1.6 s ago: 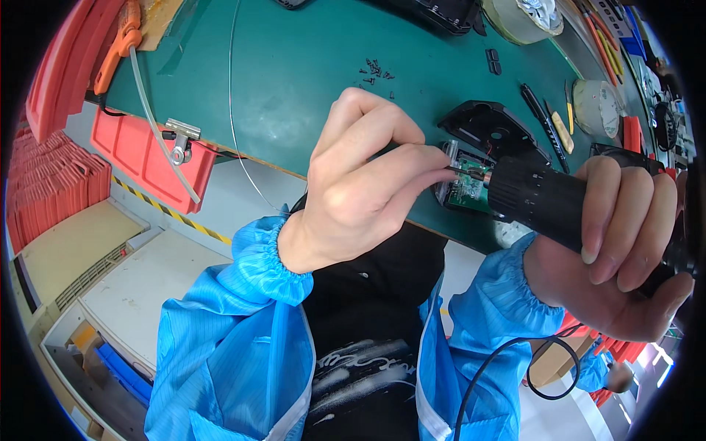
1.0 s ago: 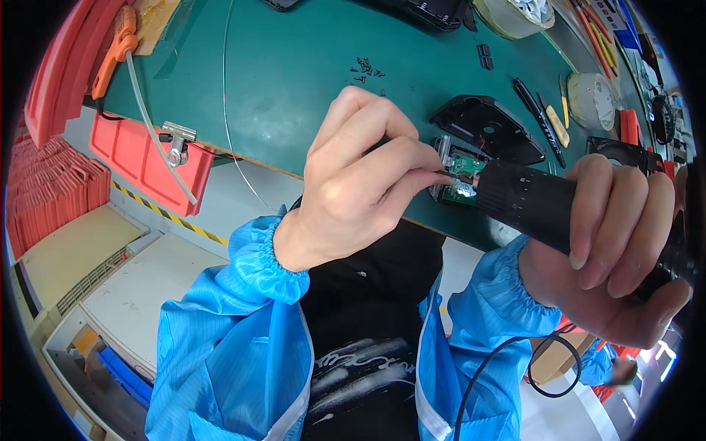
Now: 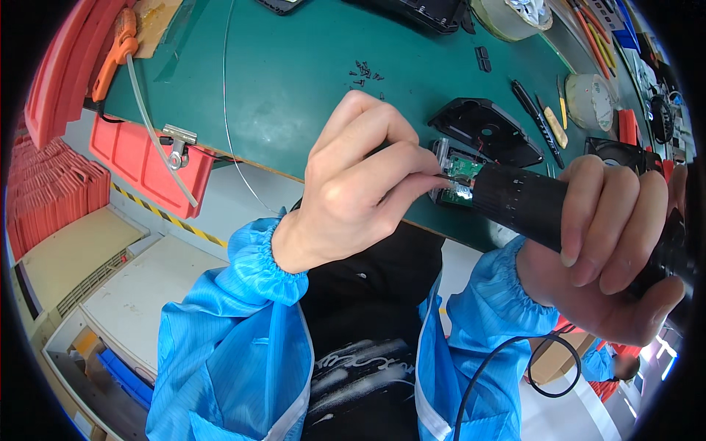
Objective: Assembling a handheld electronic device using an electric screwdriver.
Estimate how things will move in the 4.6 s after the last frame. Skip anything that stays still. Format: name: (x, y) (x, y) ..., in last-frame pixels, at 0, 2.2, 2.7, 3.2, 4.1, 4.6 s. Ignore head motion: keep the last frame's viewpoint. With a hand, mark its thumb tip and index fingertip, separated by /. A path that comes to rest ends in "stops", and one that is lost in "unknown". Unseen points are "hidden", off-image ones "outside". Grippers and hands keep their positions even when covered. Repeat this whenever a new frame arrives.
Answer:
black electric screwdriver: (559, 214) (603, 213) (599, 199) (600, 200) (598, 214) (593, 206)
left hand: (424, 184)/(432, 160) (441, 220)/(460, 154) (441, 219)/(461, 153) unknown
right hand: (644, 338)/(685, 203) (665, 269)/(683, 192) (663, 246)/(672, 152) (663, 248)/(674, 151) (666, 265)/(678, 172) (659, 260)/(671, 160)

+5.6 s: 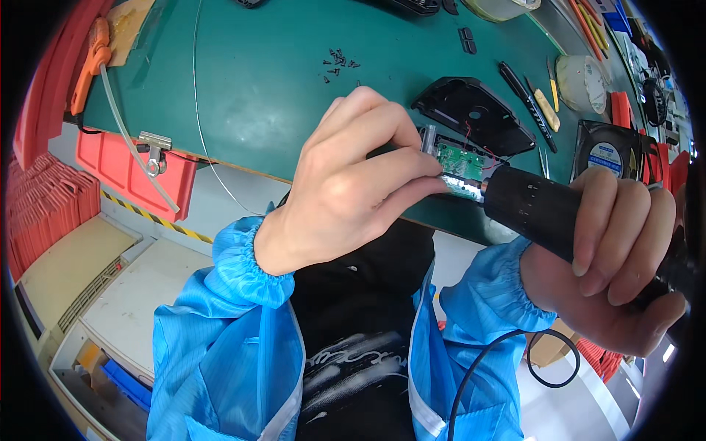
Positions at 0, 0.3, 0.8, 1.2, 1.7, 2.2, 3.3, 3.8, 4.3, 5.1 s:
black electric screwdriver: (569, 224) (566, 226) (563, 228) (562, 227) (562, 225) (572, 219) (595, 200) stops
left hand: (422, 185)/(429, 164) (419, 185)/(428, 165) (416, 186)/(428, 165) (414, 188)/(428, 168) (417, 190)/(438, 165) (424, 203)/(444, 144) (424, 210)/(445, 140) unknown
right hand: (651, 338)/(648, 286) (642, 354)/(626, 300) (643, 364)/(630, 306) (643, 351)/(644, 288) (639, 354)/(653, 277) (647, 339)/(683, 245) unknown

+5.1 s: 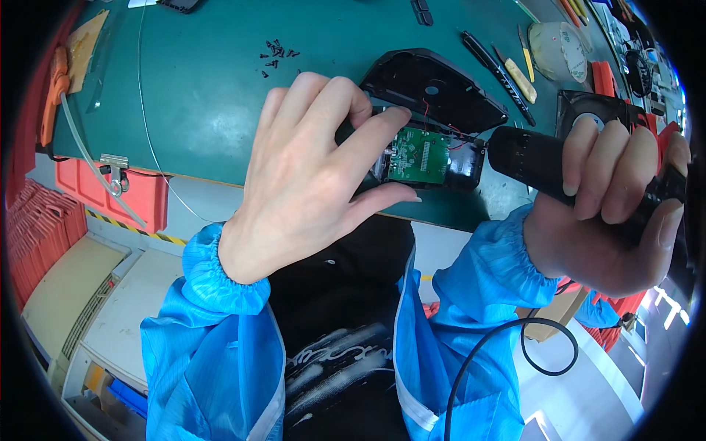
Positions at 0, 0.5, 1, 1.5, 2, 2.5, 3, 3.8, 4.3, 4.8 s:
black electric screwdriver: (574, 174) (568, 175) (566, 175) (568, 173) (569, 181) (578, 50) outside (507, 51) (541, 170) (533, 166)
left hand: (389, 196)/(398, 119) (390, 197)/(398, 120) (391, 198)/(397, 119) (388, 195)/(394, 120) (391, 195)/(397, 123) (397, 195)/(407, 125) (393, 192)/(409, 126) (381, 171)/(385, 144) (361, 146)/(360, 114) (360, 148)/(355, 129)
right hand: (667, 258)/(679, 155) (664, 247)/(671, 139) (658, 256)/(668, 129) (658, 232)/(668, 109) (645, 217)/(656, 109) unknown

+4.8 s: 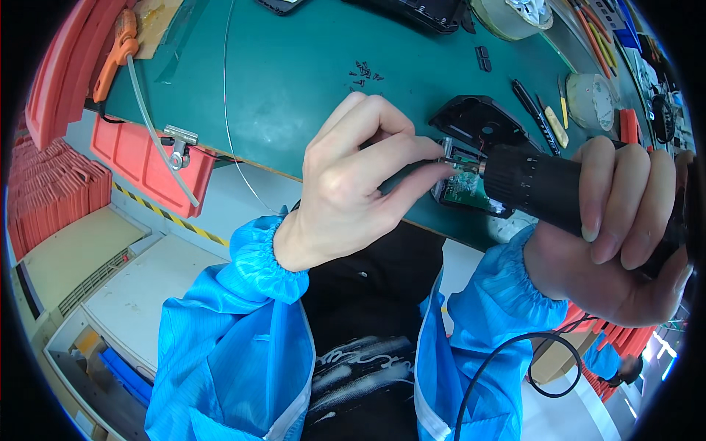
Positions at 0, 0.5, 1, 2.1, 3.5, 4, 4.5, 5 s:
black electric screwdriver: (575, 197) (535, 96) (523, 86) (555, 127) (588, 214) (577, 217) (570, 218) (570, 222)
left hand: (427, 170)/(430, 152) (434, 187)/(409, 190) (435, 188)/(407, 193) (417, 134)/(411, 109) (433, 165)/(425, 151) (423, 173)/(435, 151) (424, 179)/(436, 159) (428, 183)/(440, 161)

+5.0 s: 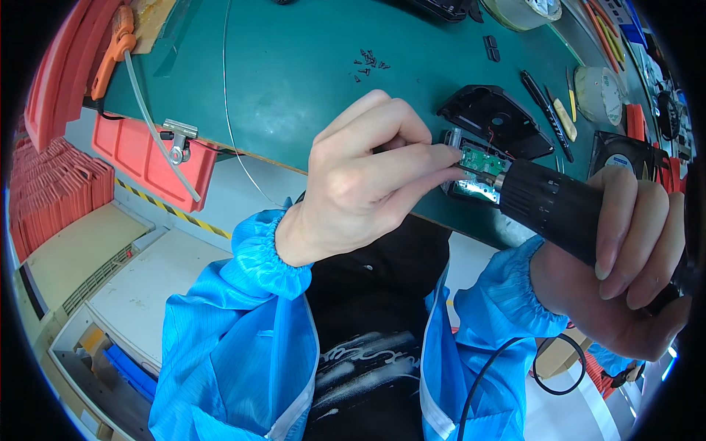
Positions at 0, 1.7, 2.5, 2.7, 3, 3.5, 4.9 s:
black electric screwdriver: (581, 220) (583, 228) (577, 227) (577, 228) (579, 229) (596, 240) (575, 230)
left hand: (437, 177)/(450, 154) (438, 181)/(453, 156) (437, 180)/(455, 159) (438, 179)/(458, 160) (437, 179)/(457, 161) (434, 176)/(450, 153) (440, 183)/(467, 139)
right hand: (647, 338)/(660, 298) (654, 341)/(647, 310) (647, 345)/(640, 313) (644, 350)/(638, 317) (640, 352)/(635, 321) (642, 347)/(636, 324) (638, 345)/(643, 314)

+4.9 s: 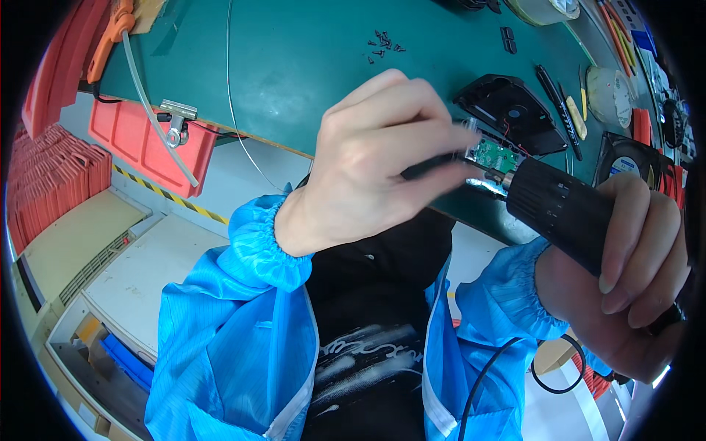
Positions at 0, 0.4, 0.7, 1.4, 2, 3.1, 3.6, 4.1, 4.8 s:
black electric screwdriver: (585, 227) (619, 251) (620, 256) (617, 268) (608, 272) (581, 242) (582, 240) (665, 133) hidden
black plastic device cover: (512, 112) (512, 112) (512, 112) (512, 112) (512, 112) (512, 112) (512, 112) (512, 112) (531, 121)
left hand: (447, 172)/(478, 127) (452, 165)/(476, 74) (462, 188)/(494, 99) (474, 237)/(517, 180) (456, 205)/(490, 134) (461, 207)/(503, 145) (459, 202)/(498, 141) (458, 197)/(489, 139) (477, 182)/(494, 125)
right hand: (641, 347)/(646, 316) (651, 340)/(658, 315) (658, 338)/(677, 297) (646, 347)/(675, 295) unknown

